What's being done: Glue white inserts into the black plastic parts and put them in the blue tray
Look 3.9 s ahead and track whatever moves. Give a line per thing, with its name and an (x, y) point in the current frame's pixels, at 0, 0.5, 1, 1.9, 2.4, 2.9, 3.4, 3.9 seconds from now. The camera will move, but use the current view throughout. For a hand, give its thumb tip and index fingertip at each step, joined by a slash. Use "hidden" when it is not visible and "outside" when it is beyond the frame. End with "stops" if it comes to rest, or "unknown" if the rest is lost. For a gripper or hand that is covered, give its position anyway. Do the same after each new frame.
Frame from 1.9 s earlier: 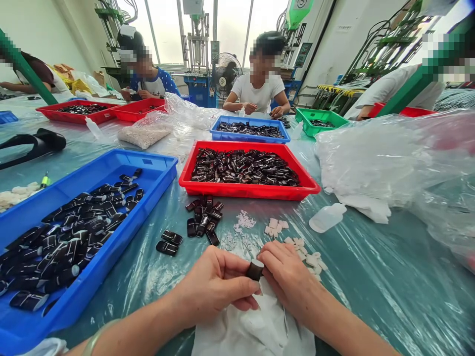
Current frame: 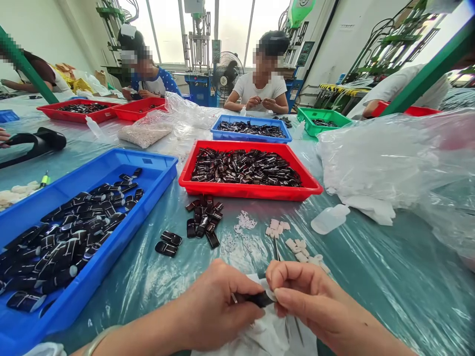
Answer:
black plastic part: (258, 299) (258, 301) (258, 303) (256, 303) (153, 225) hidden hidden hidden
black plastic part: (165, 249) (165, 249) (165, 249) (165, 249) (165, 249) (165, 249) (205, 260) (264, 276)
left hand: (257, 311)/(263, 330) (256, 312)/(265, 331) (261, 309)/(270, 332) (253, 310)/(252, 329) (147, 233)/(161, 227) (115, 229)/(125, 214) (174, 252)/(185, 260) (267, 291)/(285, 282)
right hand: (275, 290)/(282, 300) (271, 295)/(266, 284) (274, 304)/(269, 294) (270, 299)/(267, 292) unknown

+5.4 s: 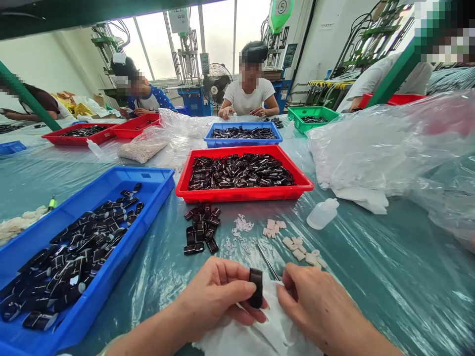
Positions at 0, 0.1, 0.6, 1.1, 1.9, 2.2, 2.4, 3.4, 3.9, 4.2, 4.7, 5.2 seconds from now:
black plastic part: (255, 288) (256, 289) (258, 296) (261, 302) (263, 311) (262, 313) (263, 316) (260, 314) (261, 315) (262, 314) (260, 307) (263, 311)
metal tweezers: (272, 268) (271, 269) (282, 270) (325, 252) (323, 245) (319, 249) (312, 254) (314, 261) (316, 255) (317, 251) (319, 246) (314, 249)
left hand: (262, 287)/(265, 296) (262, 288)/(264, 298) (269, 297)/(268, 307) (265, 301)/(273, 316) (262, 309)/(272, 315) (263, 311)/(274, 321) (261, 313)/(271, 323) (259, 308)/(270, 323) (261, 309)/(265, 328) (260, 310)/(267, 330) (260, 306)/(276, 315) (265, 313)/(280, 316)
right hand: (288, 281)/(291, 298) (288, 283)/(287, 294) (289, 282)/(296, 290) (307, 234)/(317, 239) (302, 252)/(303, 239) (298, 260)/(303, 246) (290, 266)/(295, 251) (285, 276)/(286, 263) unknown

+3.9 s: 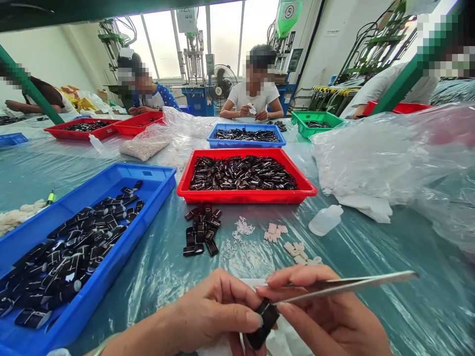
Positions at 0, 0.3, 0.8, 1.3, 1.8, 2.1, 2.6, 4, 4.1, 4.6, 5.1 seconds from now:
black plastic part: (263, 323) (263, 323) (262, 314) (265, 319) (264, 312) (266, 313) (265, 311) (269, 308) stops
metal tweezers: (331, 266) (331, 262) (333, 256) (326, 260) (316, 254) (306, 261) (295, 257) (302, 261) (303, 259) (313, 259) (313, 259)
left hand: (264, 317)/(267, 338) (263, 319)/(269, 339) (263, 314)/(278, 325) (268, 323)/(283, 326) (267, 337)/(278, 314) (268, 344)/(281, 321) (271, 348)/(281, 320) (292, 351)/(289, 324) (290, 350)/(284, 321) (297, 353)/(288, 315) (296, 354)/(285, 317)

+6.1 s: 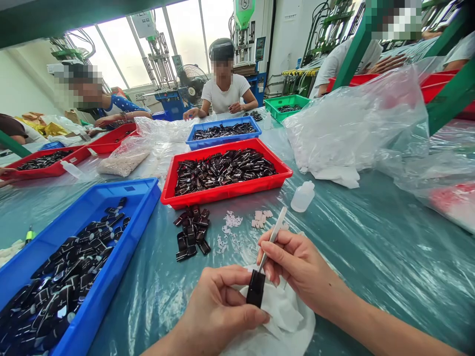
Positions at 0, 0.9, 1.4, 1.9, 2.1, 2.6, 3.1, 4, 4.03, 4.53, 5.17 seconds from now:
black plastic part: (255, 289) (256, 290) (256, 289) (255, 290) (255, 290) (256, 290) (255, 290) (256, 289) (256, 290) (251, 289) (251, 305)
metal tweezers: (272, 237) (273, 238) (273, 238) (273, 239) (273, 239) (273, 239) (273, 239) (274, 238) (274, 238) (301, 217) (261, 262)
small white insert: hidden hidden hidden (254, 268) (254, 268) (253, 268) (253, 268) (253, 268) (253, 268) (252, 272) (251, 278)
left hand: (278, 321)/(272, 297) (281, 324)/(274, 299) (279, 324)/(274, 299) (276, 323)/(273, 298) (275, 321)/(273, 297) (276, 327)/(272, 302) (278, 324)/(274, 299) (278, 326)/(274, 298) (278, 326)/(274, 298) (267, 309)/(261, 291) (261, 306)/(264, 293)
right hand: (258, 239)/(259, 246) (258, 240)/(258, 249) (259, 240)/(260, 249) (260, 241)/(260, 248) (259, 240)/(259, 248) (258, 241)/(259, 250) (259, 242)/(261, 251) (259, 242)/(259, 250) (259, 242)/(260, 250) (286, 215)/(282, 219) (265, 261)/(257, 254)

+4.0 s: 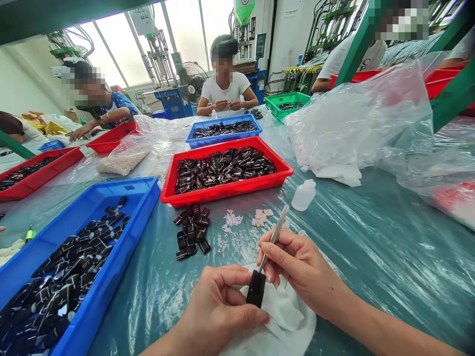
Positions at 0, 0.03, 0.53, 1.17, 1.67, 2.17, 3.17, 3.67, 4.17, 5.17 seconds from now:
black plastic part: (256, 289) (256, 289) (251, 288) (251, 304) (252, 302) (251, 291) (250, 287) (249, 288) (251, 295) (257, 300)
metal tweezers: (275, 237) (275, 237) (303, 215) (262, 262) stops
translucent glue bottle: (304, 195) (304, 195) (304, 195) (304, 195) (304, 195) (304, 195) (304, 195) (304, 194) (280, 246) (279, 267)
small white insert: (253, 267) (253, 267) (252, 271) (251, 278) (251, 277) (251, 284) (255, 280) hidden hidden hidden
left hand: (279, 325)/(274, 297) (279, 326)/(274, 297) (267, 308)/(262, 290) (261, 306)/(264, 293) (266, 314)/(265, 295) (265, 307)/(268, 299) (265, 300)/(266, 297) (265, 310)/(265, 291) (265, 327)/(267, 303) (268, 333)/(271, 308)
right hand: (260, 241)/(260, 249) (260, 241)/(260, 249) (287, 214)/(283, 218) (265, 260)/(258, 253) (256, 276)/(250, 289) (263, 286)/(247, 290) (265, 272)/(257, 264) (285, 198)/(299, 186) (287, 233)/(261, 227) (284, 260)/(258, 252)

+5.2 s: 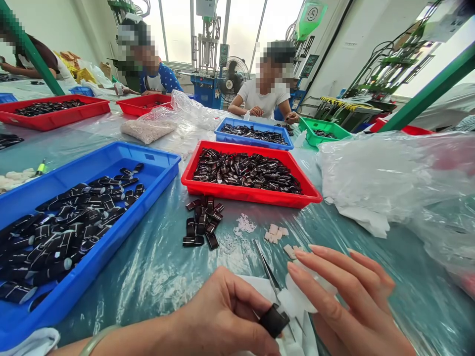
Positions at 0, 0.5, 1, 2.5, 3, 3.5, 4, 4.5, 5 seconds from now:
black plastic part: (274, 320) (274, 323) (276, 329) (277, 331) (270, 307) (266, 303) (264, 310) (267, 303) (270, 313)
translucent glue bottle: (303, 294) (306, 295) (309, 299) (308, 295) (307, 258) (336, 228) (334, 227) (326, 248) (308, 285)
left hand: outside/(287, 334) outside/(290, 336) outside/(289, 347) outside/(289, 349) (282, 342)/(287, 327) (283, 332)/(281, 306) (279, 325)/(283, 307) (277, 332)/(280, 319) (279, 342)/(282, 333)
right hand: (312, 289)/(285, 270) (317, 282)/(287, 276) (318, 287)/(288, 285) (314, 286)/(284, 284) (299, 255)/(291, 234) (316, 226)/(321, 219) (316, 225)/(322, 219) (324, 243)/(315, 225) (324, 269)/(290, 263)

